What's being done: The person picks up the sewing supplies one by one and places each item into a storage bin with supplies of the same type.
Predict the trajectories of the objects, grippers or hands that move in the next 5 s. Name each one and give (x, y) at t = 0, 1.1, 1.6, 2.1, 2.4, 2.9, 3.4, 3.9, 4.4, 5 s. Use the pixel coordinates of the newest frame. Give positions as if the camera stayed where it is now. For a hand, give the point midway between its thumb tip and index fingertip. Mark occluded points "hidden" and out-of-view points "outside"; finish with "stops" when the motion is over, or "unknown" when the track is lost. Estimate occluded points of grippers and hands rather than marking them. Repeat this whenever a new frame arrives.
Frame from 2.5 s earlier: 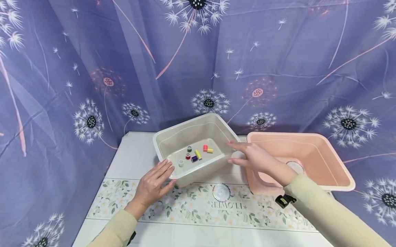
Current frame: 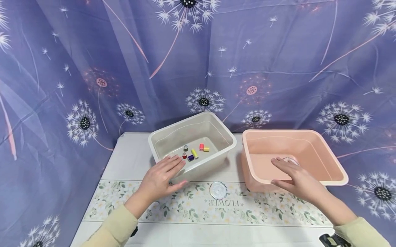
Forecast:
left hand: (188, 172) (210, 192) (214, 194) (216, 195) (216, 194) (218, 194) (220, 193) (221, 192) (221, 191) (222, 188)
right hand: (274, 172) (288, 179) (295, 182) (300, 180) stops

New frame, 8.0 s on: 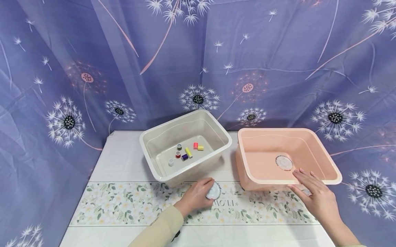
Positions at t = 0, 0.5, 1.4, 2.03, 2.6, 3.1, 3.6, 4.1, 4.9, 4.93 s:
round white pin wheel with colored pins: (213, 191) (217, 189) (226, 181) (235, 168) (246, 159) (257, 152) (265, 150) (268, 150) (262, 151) (262, 151)
left hand: (216, 190) (220, 188) (229, 179) (238, 166) (249, 158) (260, 151) (269, 148) (271, 148) (266, 151) (266, 151)

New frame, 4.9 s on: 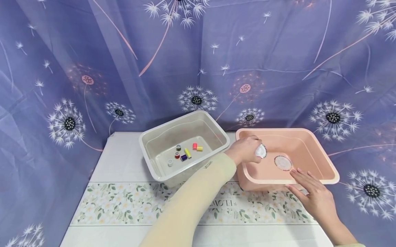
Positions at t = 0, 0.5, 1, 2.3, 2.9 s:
round white pin wheel with colored pins: (260, 151) (263, 151) hidden (248, 166) (248, 166)
left hand: (263, 151) (266, 152) (264, 149) (248, 142) (233, 148)

